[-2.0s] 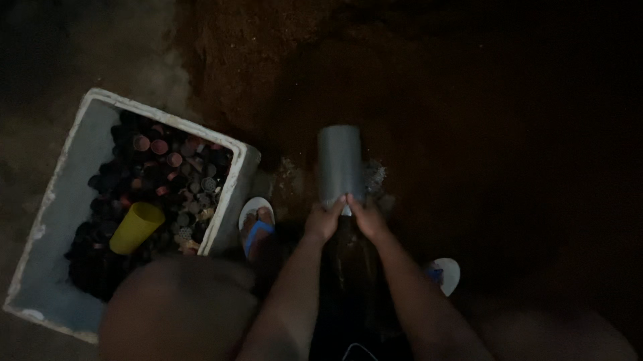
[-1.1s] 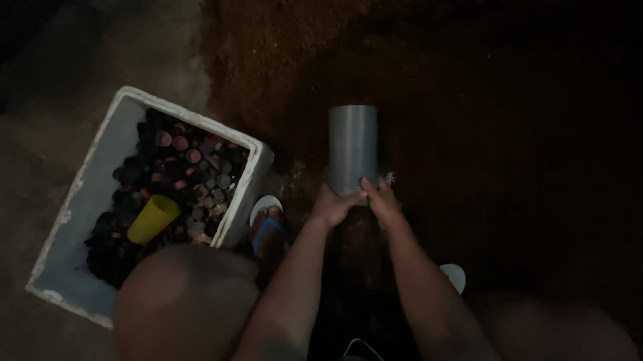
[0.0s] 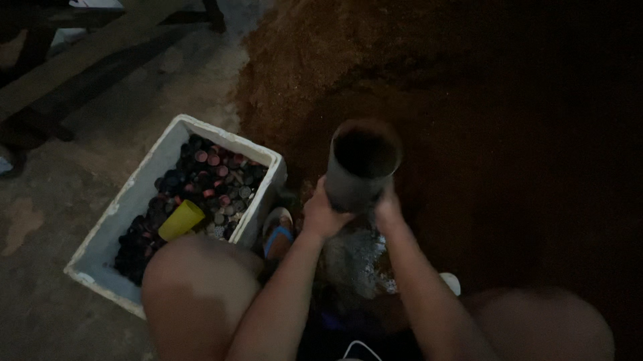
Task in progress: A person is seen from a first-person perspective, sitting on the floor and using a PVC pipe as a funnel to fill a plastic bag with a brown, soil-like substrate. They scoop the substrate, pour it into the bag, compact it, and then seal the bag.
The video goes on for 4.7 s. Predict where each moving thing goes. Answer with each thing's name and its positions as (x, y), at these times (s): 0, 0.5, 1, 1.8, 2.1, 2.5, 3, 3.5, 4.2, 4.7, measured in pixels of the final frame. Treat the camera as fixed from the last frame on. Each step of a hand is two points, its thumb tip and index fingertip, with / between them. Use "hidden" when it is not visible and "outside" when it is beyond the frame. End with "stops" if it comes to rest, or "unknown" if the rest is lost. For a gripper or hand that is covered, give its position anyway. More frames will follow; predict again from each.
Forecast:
gray PVC pipe: (361, 168) (378, 167) (369, 164) (345, 204) (340, 186) (335, 173) (344, 148) (374, 133) (374, 158) (347, 174)
clear plastic bag of substrate: hidden hidden hidden (365, 266) (357, 253) (347, 238) (348, 222) hidden hidden hidden
left hand: (358, 213)/(326, 174) (370, 216)/(335, 171) (365, 210)/(333, 176) (361, 228)/(338, 238) (352, 198)/(328, 215) (354, 181)/(329, 197) (357, 184)/(327, 172) (370, 195)/(330, 146) (366, 207)/(336, 163) (348, 213)/(329, 178)
right hand: (389, 178)/(375, 176) (419, 158)/(399, 163) (411, 168)/(381, 169) (346, 216)/(359, 228) (345, 201)/(362, 214) (341, 188)/(342, 207) (359, 175)/(362, 167) (406, 153)/(399, 152) (402, 165)/(386, 164) (363, 179)/(380, 158)

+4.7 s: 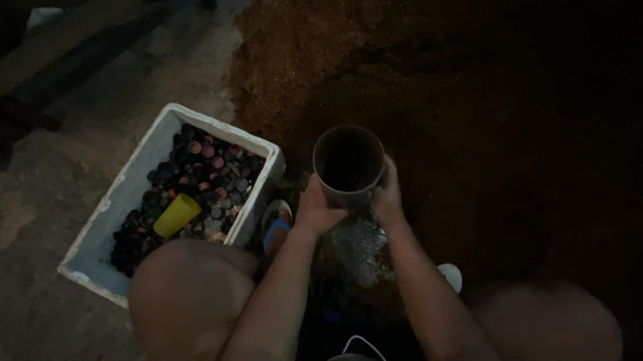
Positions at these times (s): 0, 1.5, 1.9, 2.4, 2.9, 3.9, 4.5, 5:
gray PVC pipe: (349, 167) (405, 196) (398, 200) (403, 197) stops
left hand: (350, 209)/(329, 172) (415, 218)/(388, 189) (415, 229)/(378, 202) (398, 221)/(380, 206) (333, 185)/(332, 190) (329, 172)/(309, 166) (322, 162)/(328, 185) (341, 219)/(339, 190)
right hand: (365, 173)/(383, 150) (404, 210)/(421, 179) (409, 186)/(417, 185) (421, 174)/(429, 178) (366, 184)/(366, 203) (338, 191)/(357, 203) (377, 176)/(379, 190) (341, 173)/(342, 157)

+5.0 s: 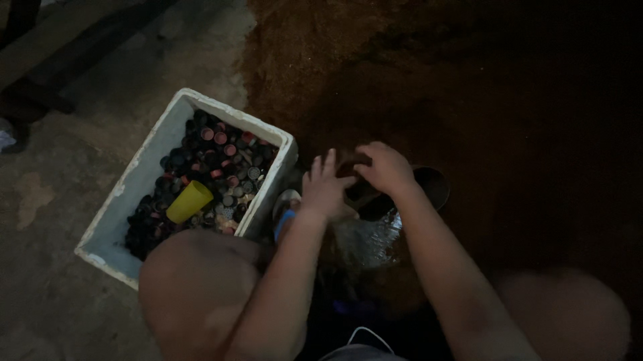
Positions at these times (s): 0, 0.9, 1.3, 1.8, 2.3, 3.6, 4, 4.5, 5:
clear plastic bag of substrate: (354, 175) (349, 178) (355, 177) (372, 155) (359, 172) (353, 170) (353, 172) (352, 176) (349, 177)
left hand: (357, 212)/(356, 183) (350, 172)/(351, 169) (355, 172)/(358, 168) (371, 139)/(372, 146) (360, 165)/(357, 175) (342, 158)/(337, 156) (337, 159)/(339, 161) (329, 161)/(332, 172) (326, 167)/(329, 176)
right hand: (357, 165)/(358, 148) (358, 176)/(357, 181) (363, 174)/(363, 180) (376, 141)/(375, 151) (362, 169)/(367, 177) (364, 155)/(368, 152) (358, 181)/(363, 161) (366, 177)/(369, 168) (357, 188)/(360, 189)

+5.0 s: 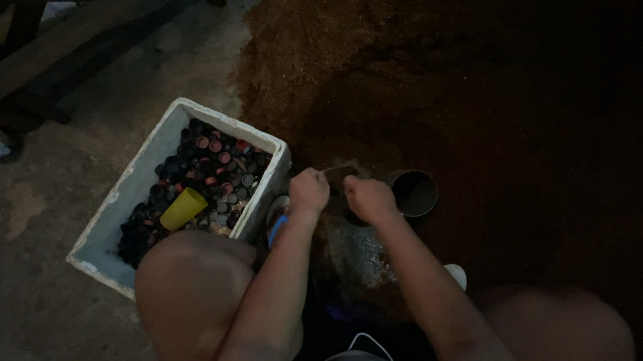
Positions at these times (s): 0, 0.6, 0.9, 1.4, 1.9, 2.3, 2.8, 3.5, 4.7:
clear plastic bag of substrate: (341, 183) (343, 181) (340, 179) (341, 180) (342, 180) (339, 179) (352, 152) (347, 165) (340, 177)
left hand: (318, 173)/(321, 182) (320, 187)/(323, 199) (323, 190)/(320, 199) (341, 191)/(341, 192) (341, 180)/(346, 183) (352, 183)/(334, 161) (354, 133)/(351, 141) (347, 147)/(347, 153) (332, 192)/(335, 192)
right hand: (348, 192)/(351, 193) (369, 180)/(372, 188) (351, 169)/(362, 164) (346, 184)/(346, 183) (341, 189)/(343, 178) (349, 174)/(344, 179) (360, 134)/(356, 145) (353, 149)/(353, 160) (350, 193)/(352, 192)

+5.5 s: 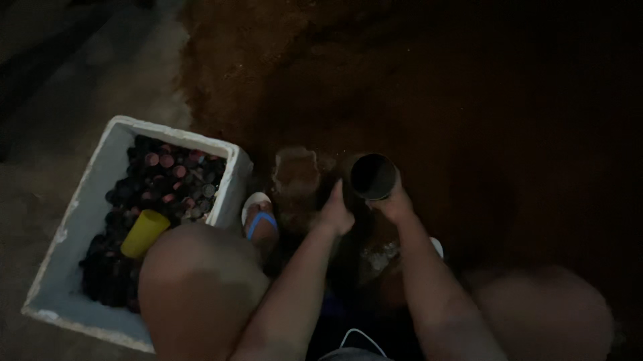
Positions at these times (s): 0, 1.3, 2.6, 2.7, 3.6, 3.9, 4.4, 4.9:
gray PVC pipe: (372, 178) (386, 187) (363, 125) (362, 122) (347, 111) (343, 110) (338, 106) (337, 103)
clear plastic bag of substrate: (297, 180) (297, 180) (301, 166) (303, 165) (298, 165) (298, 165) (299, 168) (302, 173)
left hand: (347, 216)/(339, 183) (378, 188)/(370, 180) (284, 173)/(287, 153) (282, 170)/(285, 149) (279, 174)/(281, 148) (280, 175)/(283, 147) (284, 174)/(286, 148) (297, 161)/(297, 144)
right hand: (368, 201)/(389, 168) (375, 175)/(409, 186) (355, 162)/(328, 116) (358, 162)/(325, 120) (356, 156)/(307, 131) (357, 153)/(306, 131) (336, 143)/(303, 137) (334, 141)/(302, 137)

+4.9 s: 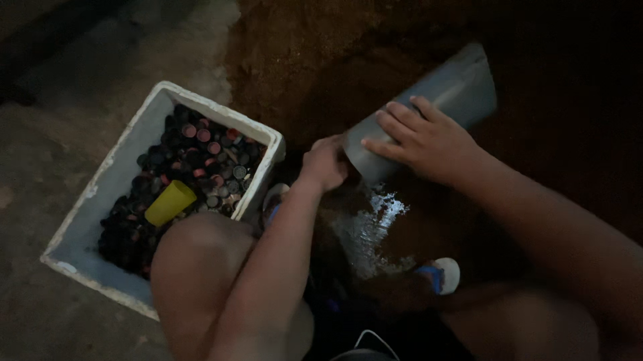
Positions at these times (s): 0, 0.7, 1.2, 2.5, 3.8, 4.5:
gray PVC pipe: (422, 114) (398, 173) (397, 176) (394, 170) stops
left hand: (349, 162)/(348, 144) (377, 162)/(373, 165) (324, 154)/(300, 147) (323, 180)/(317, 193) (316, 175)/(313, 189) (338, 185)/(334, 184)
right hand: (397, 150)/(370, 140) (404, 195)/(406, 174) (388, 154)/(396, 158) (376, 167)/(382, 187) (354, 169)/(372, 159) (341, 179)/(341, 179)

